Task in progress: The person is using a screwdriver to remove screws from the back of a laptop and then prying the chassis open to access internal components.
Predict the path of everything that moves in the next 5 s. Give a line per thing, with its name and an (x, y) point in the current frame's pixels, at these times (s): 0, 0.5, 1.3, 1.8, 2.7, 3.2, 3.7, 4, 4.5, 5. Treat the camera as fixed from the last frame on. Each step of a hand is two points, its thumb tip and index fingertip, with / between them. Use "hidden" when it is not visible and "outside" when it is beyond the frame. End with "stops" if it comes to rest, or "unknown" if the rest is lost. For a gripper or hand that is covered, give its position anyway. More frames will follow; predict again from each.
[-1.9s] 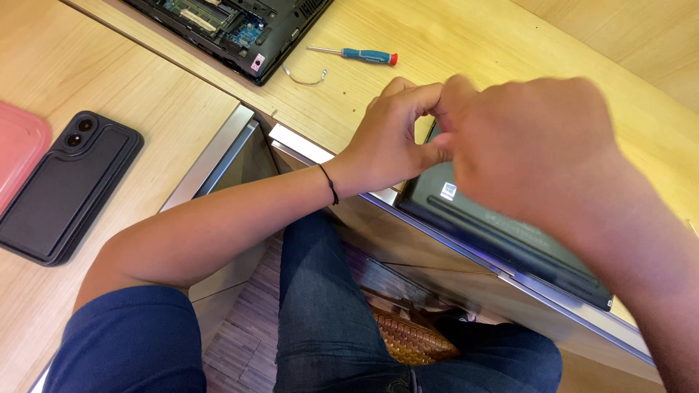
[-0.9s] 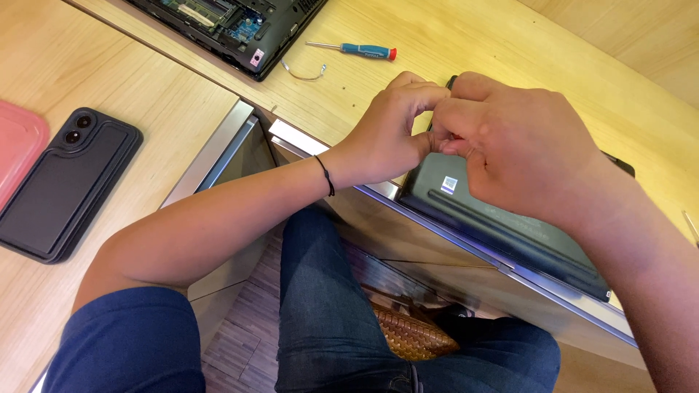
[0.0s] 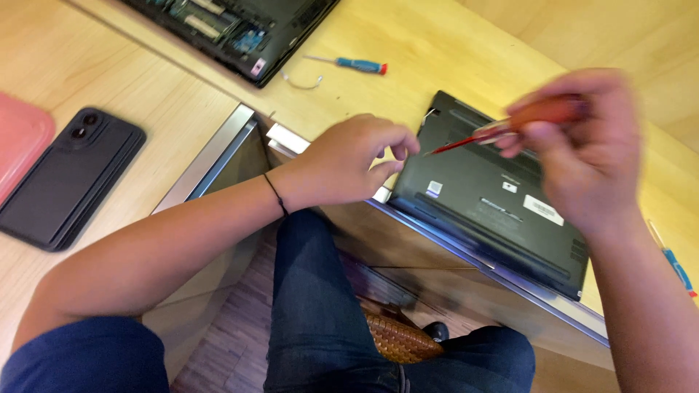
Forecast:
red-handled tester screwdriver: (511, 124) (458, 171) (444, 169) (409, 166) hidden hidden hidden hidden hidden hidden
left hand: (399, 166)/(413, 156) (385, 210)/(391, 185) (386, 209)/(391, 186) (387, 204)/(396, 183) (401, 173)/(394, 169) (400, 180)/(409, 159) (399, 198)/(406, 148) (386, 188)/(373, 189) (393, 184)/(385, 193) (403, 186)/(390, 177)
right hand: (525, 122)/(552, 94) (466, 172)/(475, 152) (447, 173)/(458, 148) (412, 163)/(401, 157) (427, 171)/(380, 168) (428, 169)/(389, 176) (392, 192)/(382, 175) (432, 198)/(390, 192) (409, 189)/(396, 171) (426, 192)/(414, 197)

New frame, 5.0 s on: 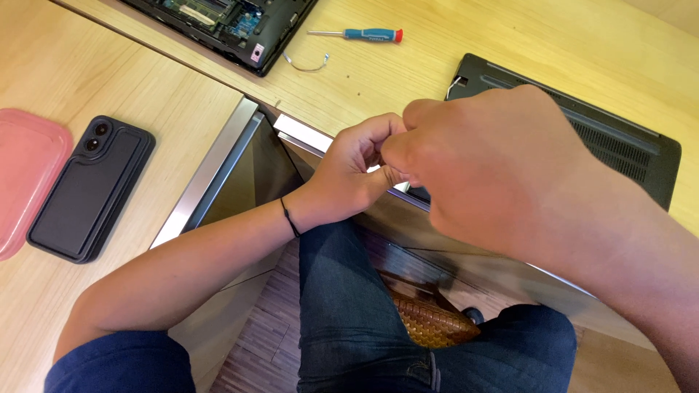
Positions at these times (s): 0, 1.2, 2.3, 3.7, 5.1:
red-handled tester screwdriver: hidden hidden (365, 32) outside outside
small blue screwdriver with red cap: (360, 34) (360, 34) (360, 34) outside outside
left hand: (422, 173)/(406, 162) (409, 156)/(404, 179) (354, 58)/(360, 47) (698, 216)/outside (354, 83)/(347, 68)
right hand: (451, 177)/(436, 184) (434, 180)/(418, 148) (692, 214)/outside outside outside

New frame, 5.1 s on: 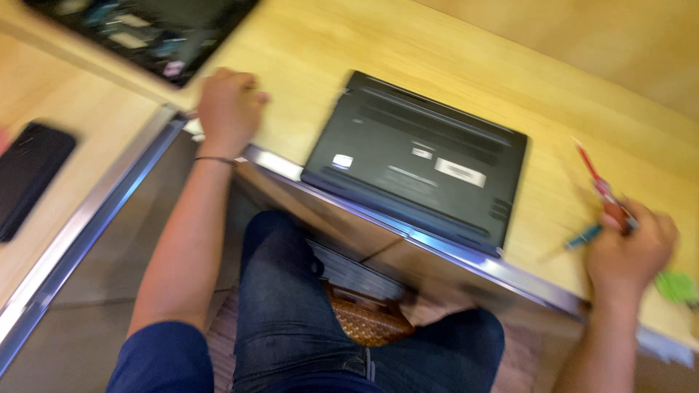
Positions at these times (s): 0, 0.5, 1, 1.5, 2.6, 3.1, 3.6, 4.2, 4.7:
red-handled tester screwdriver: (605, 192) (576, 181) (320, 102) (304, 99) stops
small blue screwdriver with red cap: (629, 222) (606, 225) (351, 123) (335, 117) (332, 116) (331, 113) (336, 110) (330, 114) (331, 114)
left hand: (265, 96)/(257, 84) (257, 88)/(260, 95) (229, 80)/(238, 74) (232, 79)/(241, 74) (233, 80)/(241, 77) (233, 82)/(241, 77) (236, 85)/(244, 76) (246, 90)/(250, 78) (246, 90)/(248, 76)
right hand: (612, 219)/(618, 203) (591, 208)/(599, 187) (355, 123)/(337, 101) (341, 116)/(323, 97) (319, 109)/(320, 96) stops

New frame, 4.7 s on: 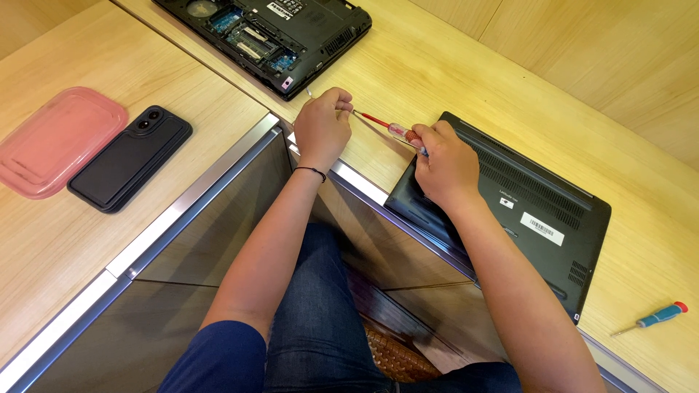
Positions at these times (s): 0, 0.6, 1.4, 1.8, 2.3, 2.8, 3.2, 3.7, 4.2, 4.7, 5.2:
red-handled tester screwdriver: (395, 130) (396, 132) (400, 131) (467, 123) outside outside outside outside outside outside outside
small blue screwdriver with red cap: (422, 151) (423, 151) (428, 151) (500, 147) outside outside outside outside outside outside outside
left hand: (344, 115)/(350, 103) (345, 115)/(350, 102) (348, 116)/(353, 104) (353, 113)/(357, 105) (352, 108)/(360, 105) (654, 235)/(670, 241) outside (681, 243)/(689, 239) (535, 262)/(557, 254) (462, 256)/(484, 245) (452, 252)/(476, 244)
right hand: (413, 144)/(415, 132) (413, 143)/(414, 132) (418, 142)/(419, 134) (486, 135)/(482, 129) outside outside outside outside outside outside outside

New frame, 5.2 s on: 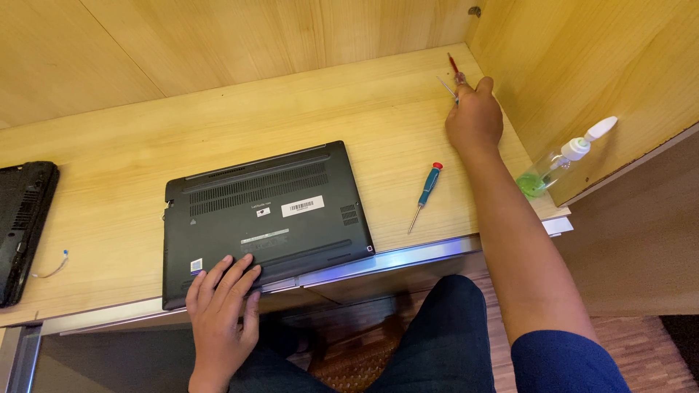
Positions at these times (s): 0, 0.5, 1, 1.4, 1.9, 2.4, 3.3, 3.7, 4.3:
red-handled tester screwdriver: (460, 79) (455, 89) (457, 96) (457, 93) (456, 93) (443, 92) (430, 99) stops
small blue screwdriver with red cap: (455, 99) (453, 109) (449, 118) (452, 115) (474, 97) (438, 106) (435, 109) stops
slim black laptop with barcode sticker: (264, 222) (264, 222) (264, 222) (264, 222) (264, 222) (264, 222) (264, 222) (264, 222) (271, 281)
left hand: (252, 291)/(258, 270) (257, 289)/(261, 266) (262, 289)/(263, 265) (262, 290)/(263, 265) (263, 290)/(261, 265) (266, 289)/(262, 265) (222, 294)/(221, 255) (211, 302)/(222, 279) (187, 359)/(187, 359)
right hand: (460, 108)/(461, 80) (454, 119)/(455, 105) (447, 125)/(454, 107) (454, 124)/(456, 103) (475, 121)/(476, 92) (457, 125)/(441, 111) (422, 119)/(423, 112) (373, 174)/(378, 171) (399, 258)/(380, 228)

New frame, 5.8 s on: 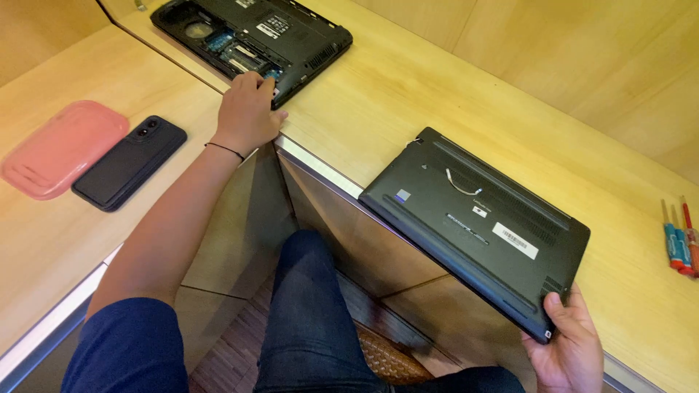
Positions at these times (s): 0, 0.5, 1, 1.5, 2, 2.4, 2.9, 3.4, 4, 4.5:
slim black laptop with barcode sticker: (476, 224) (488, 190) outside outside outside outside outside stops
thick black laptop with exposed components: (253, 39) (251, 38) (259, 60) (266, 59) (270, 66) (273, 75) (272, 69) (273, 57) (256, 56) (230, 44)
left hand: (287, 114)/(271, 88) (286, 100)/(264, 86) (278, 106)/(258, 81) (256, 95)/(256, 56) (249, 60)/(266, 49) (253, 70)/(267, 68) (251, 47)/(249, 53) (257, 57)/(260, 58) (195, 114)/(189, 87) (113, 45)/(109, 34)
right hand: (547, 297)/(555, 264) (563, 262)/(575, 234) (442, 19)/outside outside outside outside outside (473, 198)/(489, 174) (190, 110)/(209, 70) (132, 108)/(127, 76)

